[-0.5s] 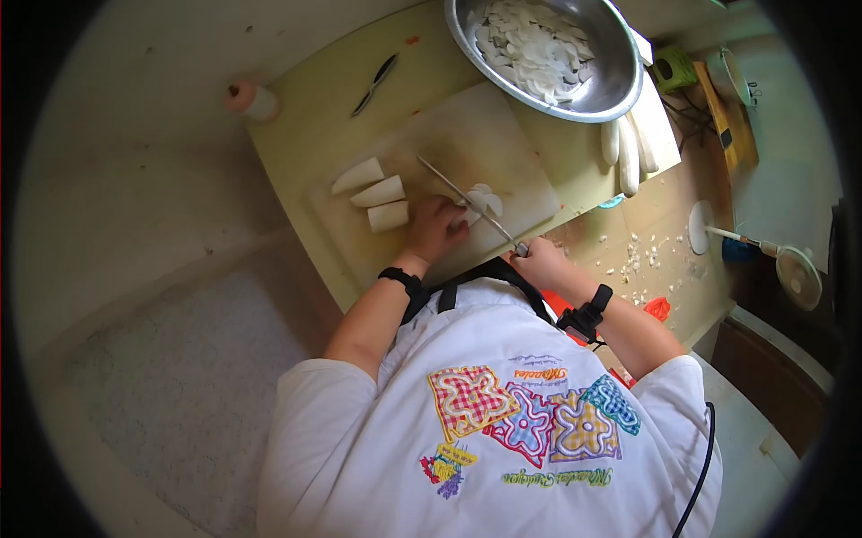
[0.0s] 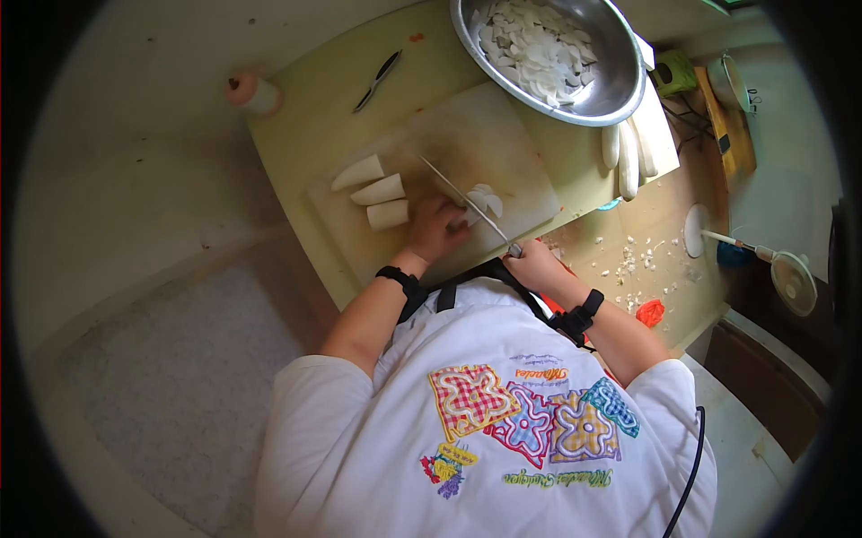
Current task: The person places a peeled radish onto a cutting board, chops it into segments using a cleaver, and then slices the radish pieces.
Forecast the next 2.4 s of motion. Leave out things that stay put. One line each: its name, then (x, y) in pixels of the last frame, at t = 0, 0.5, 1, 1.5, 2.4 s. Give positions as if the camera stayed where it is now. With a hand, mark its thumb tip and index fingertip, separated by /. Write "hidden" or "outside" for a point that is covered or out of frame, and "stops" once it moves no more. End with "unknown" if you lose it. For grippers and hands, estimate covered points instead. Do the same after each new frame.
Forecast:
steel cleaver: (473, 206) (469, 200) (478, 195) (538, 214) (569, 263)
left hand: (465, 226)/(462, 213) (465, 225)/(463, 213) (464, 227)/(462, 209) (476, 200)/(480, 181) (547, 107)/(536, 79)
right hand: (511, 259)/(510, 257) (505, 250)/(507, 253) (513, 244)/(519, 253) (583, 277)/(590, 275) (599, 322)/(606, 327)

